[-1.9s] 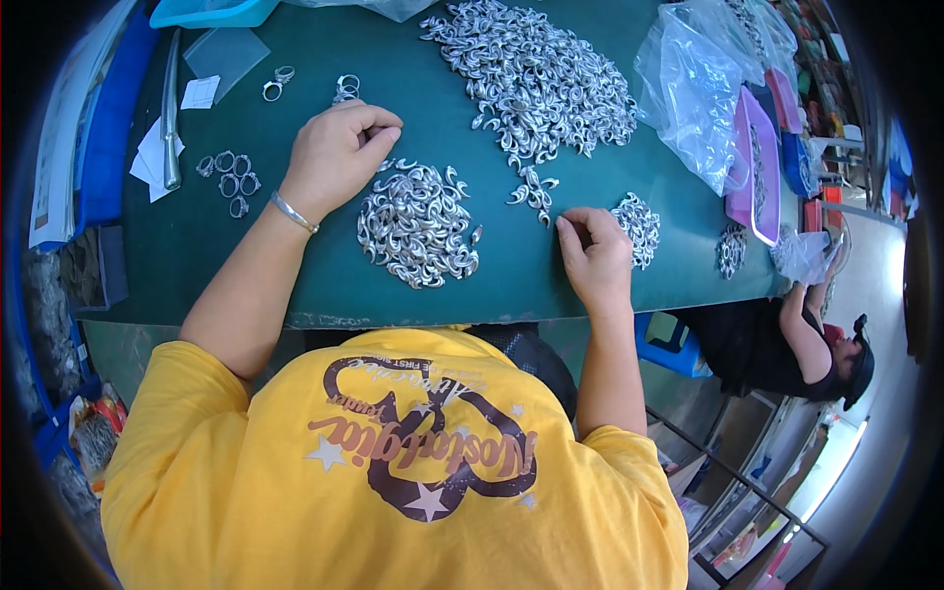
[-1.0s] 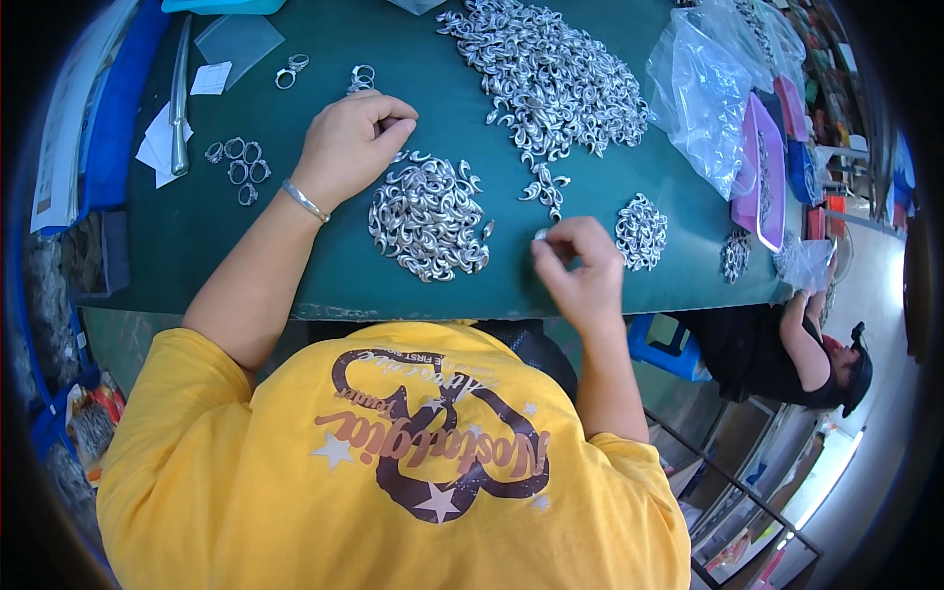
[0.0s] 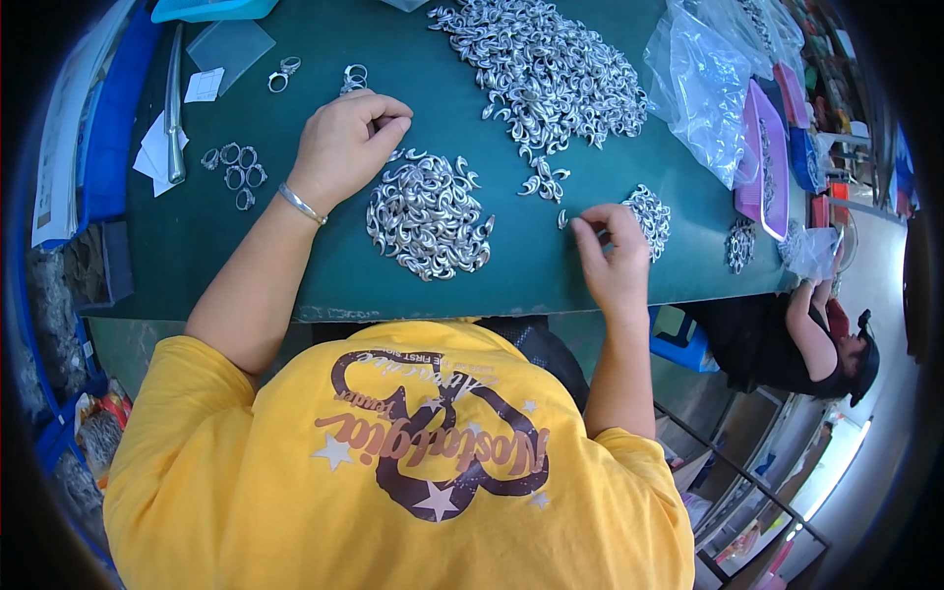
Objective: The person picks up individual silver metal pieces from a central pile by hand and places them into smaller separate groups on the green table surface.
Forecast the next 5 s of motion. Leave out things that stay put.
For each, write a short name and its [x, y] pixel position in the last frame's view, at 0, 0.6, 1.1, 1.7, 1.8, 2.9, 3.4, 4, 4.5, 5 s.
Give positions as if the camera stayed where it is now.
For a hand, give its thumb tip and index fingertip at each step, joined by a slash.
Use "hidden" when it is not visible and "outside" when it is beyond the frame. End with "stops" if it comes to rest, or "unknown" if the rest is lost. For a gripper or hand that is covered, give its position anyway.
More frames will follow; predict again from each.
curved silver metal piece: [562, 220] [534, 216] hidden hidden hidden hidden hidden hidden hidden hidden
curved silver metal piece: [529, 186] [529, 186] [524, 194] [532, 217] [530, 219] hidden hidden hidden hidden hidden
right hand: [575, 228]/[582, 221] [532, 222]/[548, 211] [523, 204]/[524, 187] [547, 225]/[548, 212] [539, 226]/[539, 215] [568, 217]/[551, 191] [565, 222]/[564, 215] [651, 218]/[654, 215] [563, 232]/[568, 225] [552, 247]/[564, 243]

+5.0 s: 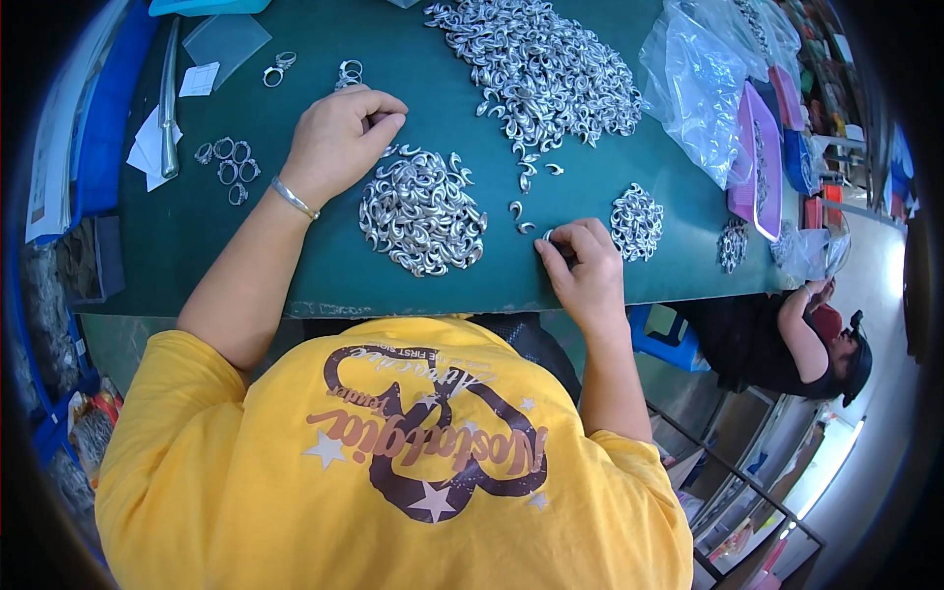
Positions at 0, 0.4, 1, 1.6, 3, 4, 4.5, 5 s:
curved silver metal piece: [525, 227] [523, 218] [490, 233] [490, 233] hidden hidden hidden hidden
curved silver metal piece: [555, 168] [555, 168] [555, 168] [555, 168] [643, 206] hidden hidden hidden
right hand: [545, 245]/[557, 241] [527, 228]/[532, 221] [552, 244]/[555, 236] [536, 218]/[536, 206] [644, 213]/[645, 205] [570, 197]/[572, 187] [642, 213]/[643, 206] [574, 218]/[578, 208]

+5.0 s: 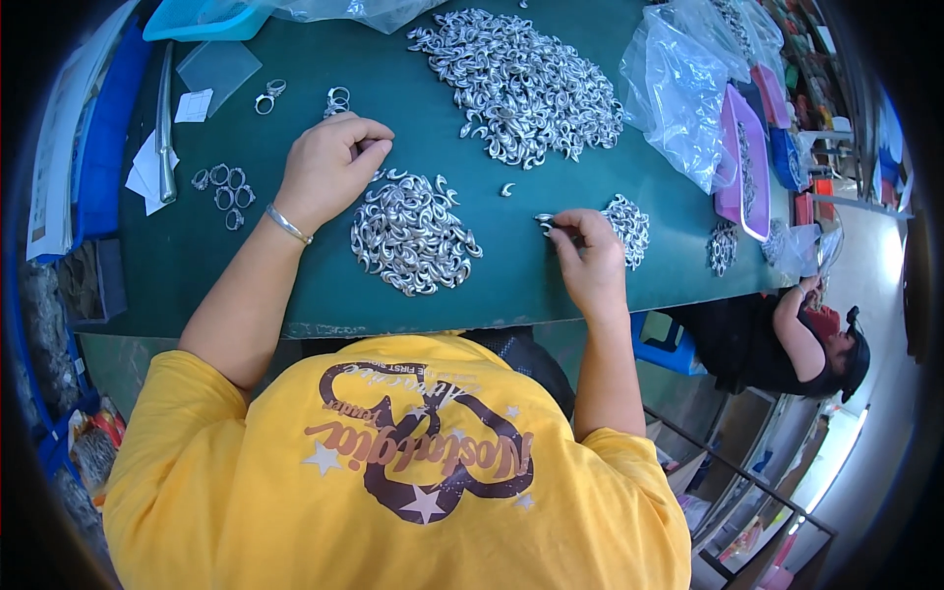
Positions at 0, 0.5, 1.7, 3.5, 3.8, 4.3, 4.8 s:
curved silver metal piece: [506, 190] [506, 190] [506, 190] [545, 240] [540, 227] [548, 230] hidden
curved silver metal piece: [543, 217] [543, 217] [477, 248] hidden hidden hidden hidden
right hand: [560, 231]/[563, 221] [551, 241]/[551, 235] [489, 243]/[495, 232] [559, 240]/[557, 235] [542, 235]/[546, 227] [560, 232]/[560, 222] [655, 278]/[658, 269]

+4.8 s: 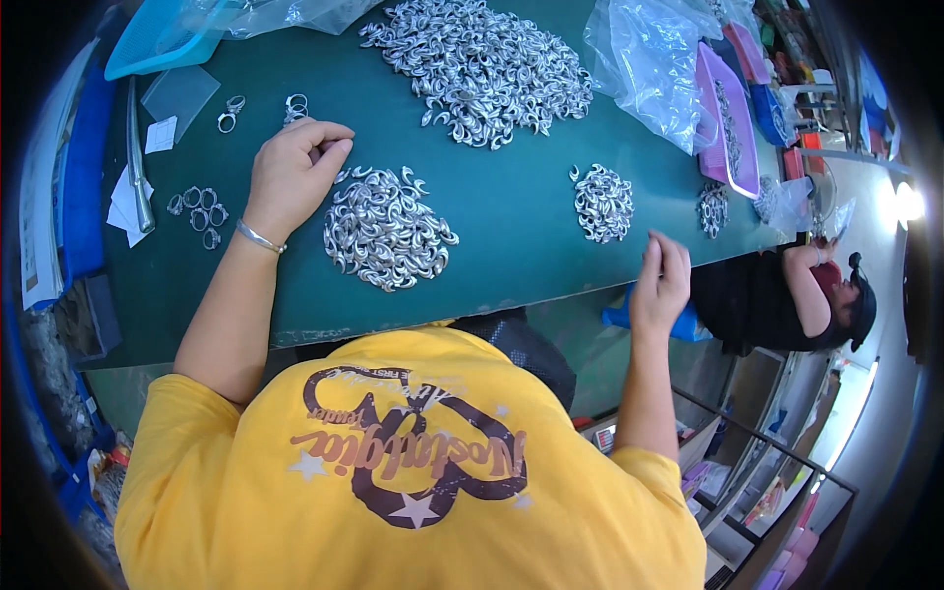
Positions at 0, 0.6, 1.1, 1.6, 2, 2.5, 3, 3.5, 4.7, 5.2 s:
right hand: [644, 248]/[647, 239] [572, 382]/[575, 365] [569, 384]/[573, 366] [509, 214]/[491, 180] [509, 208]/[486, 183] [548, 232]/[547, 219] [540, 255]/[543, 243] [514, 256]/[520, 250] [513, 248]/[512, 237] [468, 257]/[480, 247]

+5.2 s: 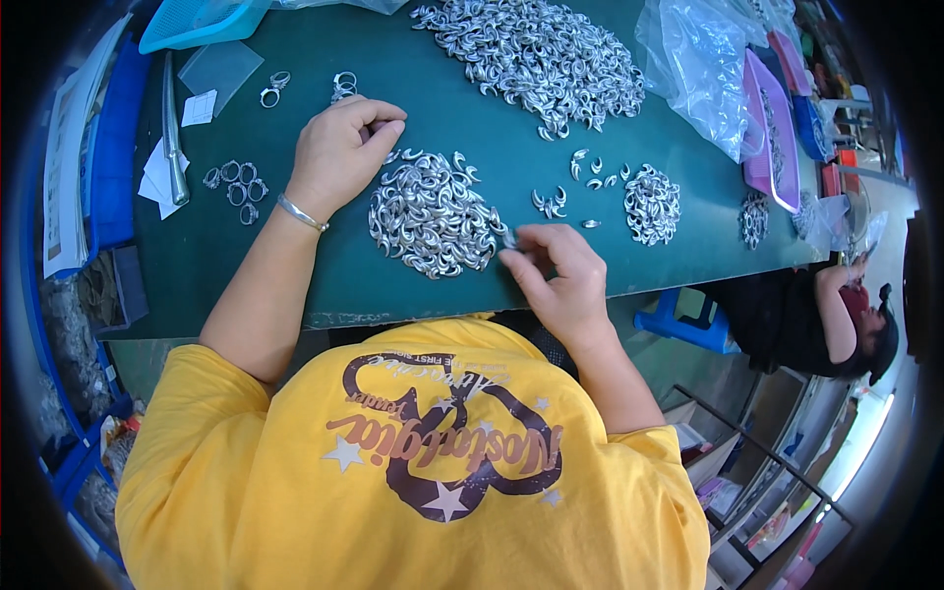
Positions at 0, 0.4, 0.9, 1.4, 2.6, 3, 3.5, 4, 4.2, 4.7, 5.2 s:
curved silver metal piece: [592, 223] [592, 223] [592, 223] [592, 223] [592, 223] [592, 223] [592, 223] [592, 223] [592, 223] [592, 223] [571, 223]
curved silver metal piece: hidden [546, 208] [546, 208] [546, 208] [547, 229] [549, 239] [553, 248] [553, 250] [548, 254] hidden hidden
right hand: [514, 248]/[527, 238] [564, 243]/[564, 237] [579, 236]/[566, 225] [561, 239]/[561, 234] [557, 239]/[559, 227] [560, 239]/[560, 235] [563, 247]/[559, 233] [581, 234]/[583, 231] [555, 252]/[557, 248] [609, 214]/[611, 206] [578, 232]/[582, 225]

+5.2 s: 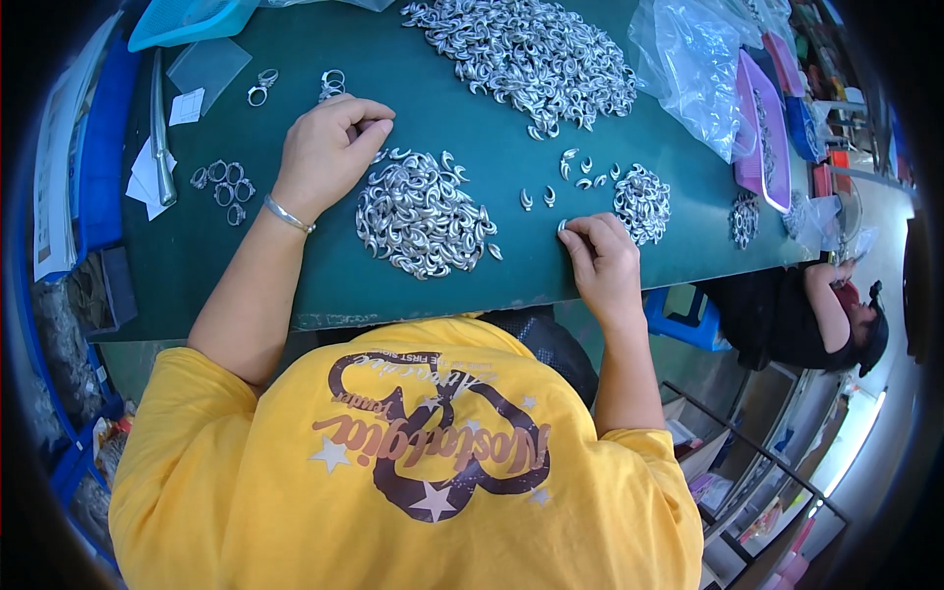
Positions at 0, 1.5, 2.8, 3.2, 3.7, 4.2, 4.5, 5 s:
curved silver metal piece: [527, 199] [525, 219] hidden hidden hidden hidden hidden hidden
right hand: [568, 232]/[573, 225] [525, 224]/[537, 228] [609, 185]/[607, 174] [615, 193]/[613, 183] [643, 184]/[644, 177] [597, 188]/[593, 180] [607, 186]/[600, 180] [590, 170]/[590, 162]

